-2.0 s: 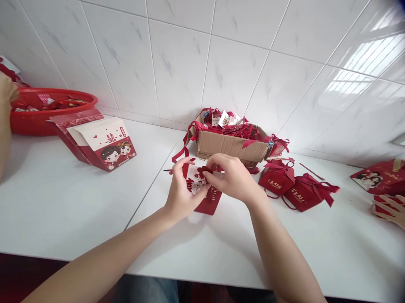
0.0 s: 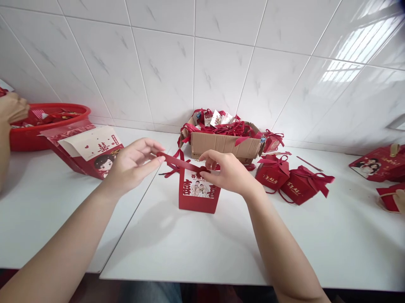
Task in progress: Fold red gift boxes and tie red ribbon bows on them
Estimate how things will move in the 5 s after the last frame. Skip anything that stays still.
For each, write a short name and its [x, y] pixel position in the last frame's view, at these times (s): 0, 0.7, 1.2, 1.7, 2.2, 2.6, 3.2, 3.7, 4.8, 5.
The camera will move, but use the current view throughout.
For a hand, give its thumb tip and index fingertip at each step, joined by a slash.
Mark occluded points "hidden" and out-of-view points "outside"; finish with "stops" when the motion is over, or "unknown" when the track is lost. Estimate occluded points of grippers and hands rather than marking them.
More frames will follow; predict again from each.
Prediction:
red gift box with white illustrated panel: [199, 190] [186, 171] [217, 180] stops
red ribbon strap with flower end: [182, 164] [187, 167] [208, 199] [204, 206] [203, 207] [204, 207] [205, 202] [204, 196] [205, 203] [204, 204]
left hand: [165, 157]/[163, 153] [167, 180]/[157, 163] [204, 192]/[199, 178] [205, 196]/[209, 195] [202, 199]/[208, 197] [203, 198]/[210, 197] [211, 211]/[212, 195] [208, 198]/[210, 192] stops
right hand: [204, 174]/[201, 164] [197, 163]/[197, 159] [220, 195]/[219, 199] [213, 205]/[212, 208] [212, 205]/[210, 208] [213, 203]/[210, 207] [214, 200]/[213, 200] [213, 200]/[210, 197] [212, 199]/[210, 200] [212, 199]/[210, 201]

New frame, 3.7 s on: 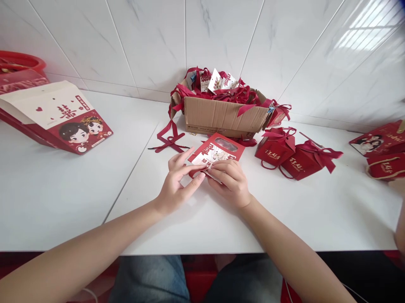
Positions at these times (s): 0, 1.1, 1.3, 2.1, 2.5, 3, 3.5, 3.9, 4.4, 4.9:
red gift box with white illustrated panel: [216, 155] [218, 154] [217, 154] [218, 155] [216, 155] [217, 156] [215, 156] [216, 156] [213, 161] [211, 162]
red ribbon strap with flower end: [199, 172] [199, 180] [198, 181] [199, 179] [198, 182] [198, 183] [199, 185] [199, 185] [194, 177] [191, 175]
left hand: [203, 175]/[206, 168] [200, 172]/[204, 171] [200, 172]/[204, 171] [196, 173]/[205, 172] [196, 172]/[201, 176] [195, 172]/[201, 179] [196, 173]/[201, 179] [197, 174]/[200, 181] [194, 171]/[199, 174] [195, 171]/[190, 151]
right hand: [209, 176]/[206, 174] [208, 175]/[206, 177] [208, 175]/[206, 178] [211, 175]/[209, 176] [210, 178]/[203, 174] [209, 178]/[207, 180] [210, 178]/[208, 179] [211, 179]/[209, 183] [212, 176]/[213, 161] [217, 172]/[218, 154]

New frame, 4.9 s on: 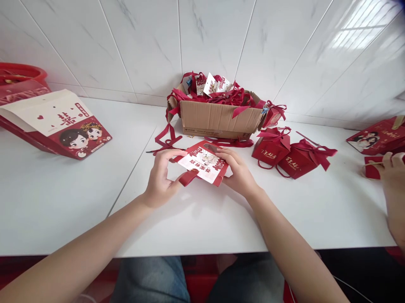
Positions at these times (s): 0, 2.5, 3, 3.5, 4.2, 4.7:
red gift box with white illustrated panel: [205, 163] [277, 139] stops
red and cream gift box with cartoon couple: [61, 125] hidden [112, 130] [221, 157] [205, 178] [199, 186]
red ribbon strap with flower end: [188, 177] [295, 117] stops
right hand: [214, 173]/[214, 155] [262, 151]/[289, 147] [266, 144]/[288, 133] unknown

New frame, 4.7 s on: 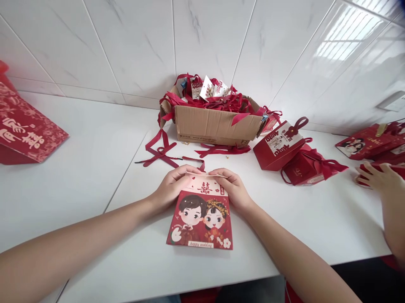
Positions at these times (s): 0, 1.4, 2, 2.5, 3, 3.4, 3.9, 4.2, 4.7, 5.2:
red and cream gift box with cartoon couple: [202, 212] [202, 219] [202, 219] [202, 218] [203, 213] [199, 200] [201, 197] [200, 199] [203, 202] [202, 204]
red ribbon strap with flower end: [196, 162] [196, 162] [196, 162] [196, 162] [202, 168] [209, 158] [204, 168] stops
left hand: [195, 176]/[200, 175] [202, 182]/[198, 179] [201, 181]/[198, 178] [201, 181]/[198, 178] [200, 179]/[196, 174] [198, 169]/[193, 167] [202, 168]/[198, 165] [204, 166]/[199, 167] [205, 171]/[201, 172] [206, 171]/[199, 176]
right hand: [215, 176]/[212, 175] [215, 160]/[206, 150] [230, 158]/[225, 156] [212, 164]/[206, 164] [206, 167]/[205, 168] [212, 157]/[214, 161] [206, 169]/[213, 164] [204, 169]/[211, 164] stops

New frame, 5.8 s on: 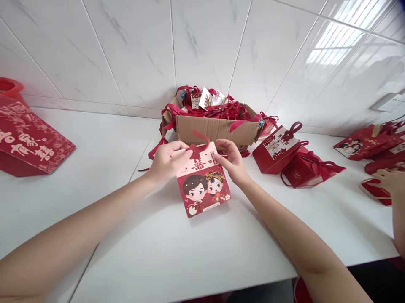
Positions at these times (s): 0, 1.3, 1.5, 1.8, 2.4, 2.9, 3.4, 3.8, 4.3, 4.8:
red and cream gift box with cartoon couple: [202, 180] [199, 159] [199, 158] [199, 158] [198, 158] [197, 158] [207, 192] [203, 184] [200, 174] [200, 175]
red ribbon strap with flower end: [199, 145] [214, 169] [216, 163] [213, 166] [204, 182] [202, 180] [212, 156] [214, 150] [210, 153] [209, 150]
left hand: [194, 153]/[191, 157] [198, 181]/[202, 179] [198, 179]/[201, 178] [199, 178]/[202, 178] [200, 179]/[200, 178] [198, 174]/[199, 174] [186, 151]/[200, 164] [208, 161]/[204, 159] [203, 158]/[200, 158] [201, 156]/[198, 158]
right hand: [216, 156]/[220, 143] [218, 161]/[212, 160] [222, 154]/[218, 154] [220, 159]/[214, 161] [205, 178]/[201, 177] [207, 175]/[200, 175] [209, 159]/[212, 163] [210, 158]/[210, 155] [209, 160]/[209, 154] [208, 157]/[209, 154]

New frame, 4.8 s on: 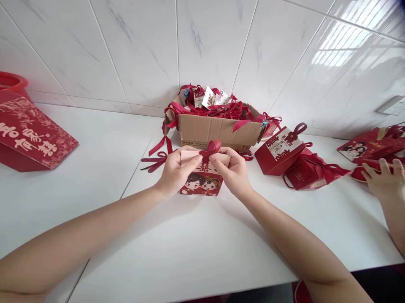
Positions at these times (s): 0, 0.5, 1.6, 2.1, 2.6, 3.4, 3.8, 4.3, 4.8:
red and cream gift box with cartoon couple: [202, 174] [201, 174] [202, 175] [202, 174] [202, 175] [200, 173] [196, 168] [196, 168] [202, 179]
red ribbon strap with flower end: [211, 150] [211, 149] [210, 148] [210, 148] [210, 147] [205, 145] [198, 141] [199, 142] [211, 151]
left hand: [203, 155]/[200, 157] [206, 155]/[202, 156] [205, 153]/[205, 154] [205, 153]/[205, 158] [206, 153]/[205, 159] [201, 151]/[200, 157] [195, 147]/[193, 150] [196, 148]/[194, 152] [206, 159]/[190, 176]
right hand: [210, 157]/[211, 154] [210, 156]/[211, 154] [212, 154]/[211, 152] [212, 154]/[210, 151] [212, 154]/[210, 152] [221, 149]/[214, 147] [229, 183]/[226, 179] [225, 180]/[226, 182] [216, 170]/[213, 170]

